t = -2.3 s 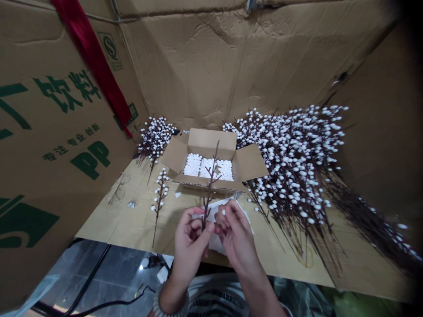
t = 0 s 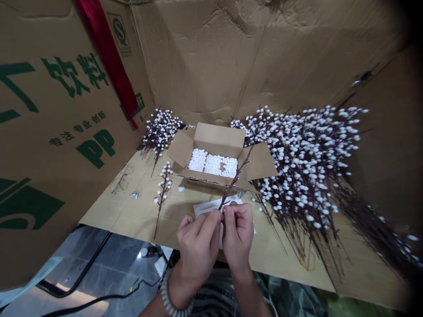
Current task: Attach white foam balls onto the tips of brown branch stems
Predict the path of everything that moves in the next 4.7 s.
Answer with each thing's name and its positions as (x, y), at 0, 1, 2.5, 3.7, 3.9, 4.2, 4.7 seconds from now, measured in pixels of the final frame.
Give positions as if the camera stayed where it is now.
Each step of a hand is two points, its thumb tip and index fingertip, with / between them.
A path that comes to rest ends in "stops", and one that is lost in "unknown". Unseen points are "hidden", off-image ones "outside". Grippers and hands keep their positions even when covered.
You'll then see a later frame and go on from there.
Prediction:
brown branch stem: (222, 204) (221, 203) (221, 206) (192, 207) (196, 208) (195, 207) (204, 208)
white foam ball: hidden hidden (226, 214) (195, 225) (196, 221) (196, 221) (203, 224)
left hand: (217, 217)/(222, 213) (216, 216)/(223, 213) (217, 220)/(226, 218) (210, 213)/(211, 213) (214, 220)/(205, 210) (207, 213)/(204, 212) (215, 216)/(214, 218)
right hand: (229, 206)/(227, 215) (227, 209)/(224, 217) (229, 215)/(228, 217) (234, 207)/(236, 212) (234, 206)/(235, 212) (225, 213)/(229, 212) (219, 218)/(219, 214)

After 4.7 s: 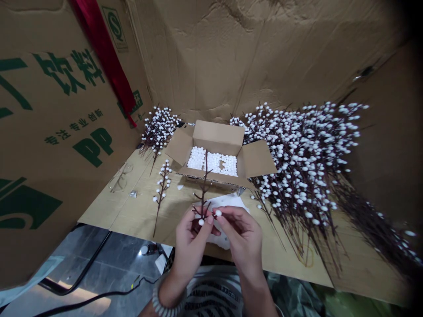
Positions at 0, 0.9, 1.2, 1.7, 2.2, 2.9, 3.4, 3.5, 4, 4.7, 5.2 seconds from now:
brown branch stem: (202, 206) (206, 208) (205, 208) (213, 205) (214, 205) (200, 202) (174, 208) (175, 208) (179, 206) (245, 238) (273, 260)
white foam ball: (218, 213) (218, 214) (217, 215) (221, 213) (221, 214) (204, 217) (179, 226) (180, 228) (181, 229) (223, 260) (233, 271)
white foam ball: hidden hidden hidden hidden hidden hidden hidden hidden hidden (246, 180) (242, 230)
left hand: (213, 214)/(212, 216) (210, 215)/(213, 213) (211, 216)/(214, 215) (211, 217)/(213, 216) (212, 217)/(215, 216) (193, 210)/(196, 209) (168, 217)/(170, 216) (167, 217)/(172, 217) (170, 217)/(174, 217) (219, 229)/(222, 245) (240, 241)/(237, 260)
right hand: (218, 216)/(218, 212) (217, 218)/(215, 214) (216, 218)/(214, 214) (220, 216)/(221, 212) (219, 218)/(220, 213) (216, 217)/(210, 213) (226, 142)/(223, 141) (222, 151)/(217, 150) (206, 165)/(207, 162) (244, 172)/(247, 181) (244, 218)/(242, 226)

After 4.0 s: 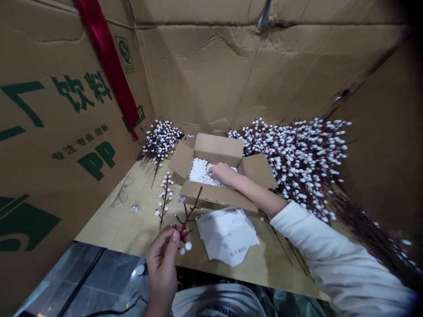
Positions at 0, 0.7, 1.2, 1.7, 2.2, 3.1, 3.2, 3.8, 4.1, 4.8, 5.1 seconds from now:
brown branch stem: (186, 221) (256, 254) (286, 277) (288, 277) (292, 278) (290, 285) (290, 284) (288, 277) (287, 277) (276, 264) (268, 257)
white foam ball: (188, 246) (235, 279) (247, 291) (253, 293) (258, 294) hidden hidden (255, 292) (254, 291) (250, 275) (248, 272)
white foam ball: hidden (253, 194) (253, 245) (256, 247) (255, 247) (256, 256) (256, 255) (250, 249) (251, 252) (242, 244) (241, 241)
left hand: (177, 233)/(181, 233) (229, 245)/(232, 262) (252, 258)/(249, 279) (253, 256)/(253, 283) (254, 259)/(255, 286) (253, 263)/(254, 290) (252, 261)/(252, 290) (248, 260)/(255, 275) (248, 260)/(255, 278) (245, 252)/(253, 266) (243, 249)/(250, 261)
right hand: (208, 177)/(208, 174) (251, 187)/(254, 195) (254, 234)/(251, 241) (255, 234)/(253, 246) (253, 233)/(253, 249) (256, 243)/(253, 256) (257, 242)/(253, 254) (252, 236)/(252, 255) (253, 238)/(253, 256) (251, 221)/(253, 233) (256, 219)/(248, 238)

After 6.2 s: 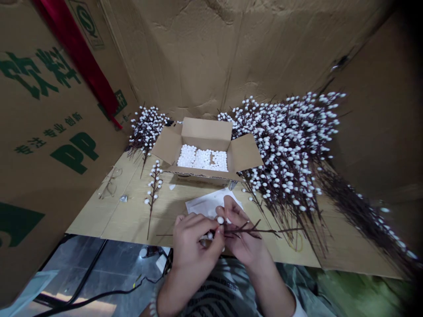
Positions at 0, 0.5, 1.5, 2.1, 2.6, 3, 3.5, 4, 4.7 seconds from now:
brown branch stem: (241, 231) (240, 229) (238, 230) (236, 229) (210, 216) (207, 216) (209, 218) (212, 219) (213, 221)
white foam ball: hidden (223, 248) (221, 247) (219, 247) (213, 235) (217, 230) (219, 235) (220, 241) (220, 241)
white foam ball: (220, 220) (221, 219) (219, 219) (216, 218) (199, 212) (195, 218) (196, 224) (198, 224) (198, 229)
white foam ball: (229, 221) (229, 220) (224, 222) (222, 220) (203, 211) (198, 215) (199, 221) (203, 221) (204, 225)
left hand: (218, 226)/(223, 236) (219, 224)/(226, 234) (218, 224)/(226, 235) (218, 224)/(225, 234) (212, 222)/(206, 221) (210, 222)/(204, 220) (210, 219)/(205, 221) (212, 219)/(187, 218) (210, 224)/(185, 231)
right hand: (225, 211)/(232, 217) (227, 210)/(234, 220) (222, 211)/(231, 221) (231, 205)/(227, 218) (230, 213)/(225, 205) (238, 210)/(232, 213) (222, 216)/(223, 213) (217, 218)/(218, 214) (219, 222)/(219, 226)

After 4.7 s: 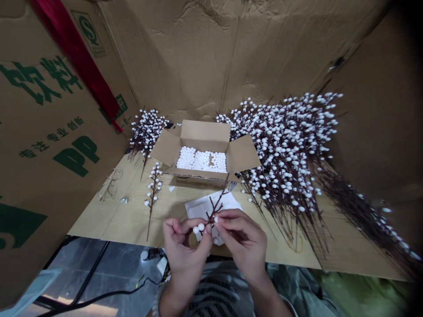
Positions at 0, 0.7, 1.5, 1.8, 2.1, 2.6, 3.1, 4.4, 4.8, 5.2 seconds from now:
brown branch stem: (210, 222) (209, 221) (209, 220) (209, 219) (209, 219) (210, 218) (200, 224) (206, 226) (210, 224) (219, 230)
white foam ball: (216, 219) (214, 220) (213, 219) (214, 220) (214, 220) (214, 220) (204, 223) (204, 238) (209, 230) (218, 239)
white foam ball: hidden hidden hidden hidden hidden hidden hidden (234, 156) (224, 205) (228, 207)
left hand: (207, 224)/(182, 231) (208, 224)/(182, 234) (208, 223)/(183, 233) (208, 222)/(183, 226) (209, 223)/(184, 228) (212, 223)/(187, 228) (201, 216)/(204, 218) (203, 219)/(207, 237) (213, 215)/(210, 230) (223, 222)/(219, 238)
right hand: (216, 223)/(216, 227) (214, 223)/(214, 229) (212, 224)/(212, 229) (215, 223)/(213, 219) (215, 222)/(214, 221) (215, 223)/(213, 222) (256, 151)/(250, 148) (230, 161)/(220, 147) (227, 204)/(219, 205) (229, 204)/(226, 204)

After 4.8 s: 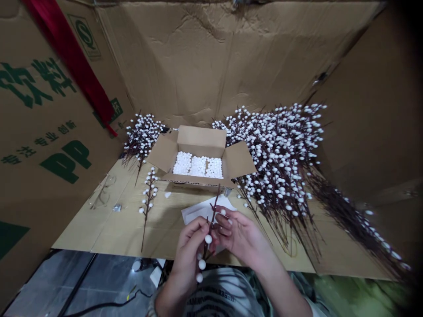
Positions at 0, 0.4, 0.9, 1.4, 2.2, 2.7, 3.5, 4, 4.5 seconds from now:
brown branch stem: (210, 232) (219, 239) (224, 247) (223, 247) (226, 248) (228, 248) (227, 249) (221, 240) (213, 238)
white foam ball: (208, 239) (218, 248) (220, 258) (219, 257) (222, 258) (224, 259) (224, 261) (222, 250) (215, 245)
white foam ball: (223, 212) (226, 214) (225, 228) (225, 233) (226, 232) (226, 233) (224, 236) (215, 228) (206, 226)
left hand: (213, 223)/(210, 239) (222, 231)/(219, 246) (226, 238)/(221, 255) (225, 240)/(220, 255) (227, 240)/(222, 259) (229, 240)/(224, 259) (227, 239)/(224, 259) (222, 235)/(221, 253) (217, 229)/(219, 237)
right hand: (226, 211)/(217, 211) (227, 211)/(224, 211) (225, 223)/(224, 222) (224, 226)/(227, 229) (226, 226)/(230, 227) (225, 234)/(230, 231) (226, 235)/(232, 236) (225, 225)/(221, 214) (230, 221)/(228, 221)

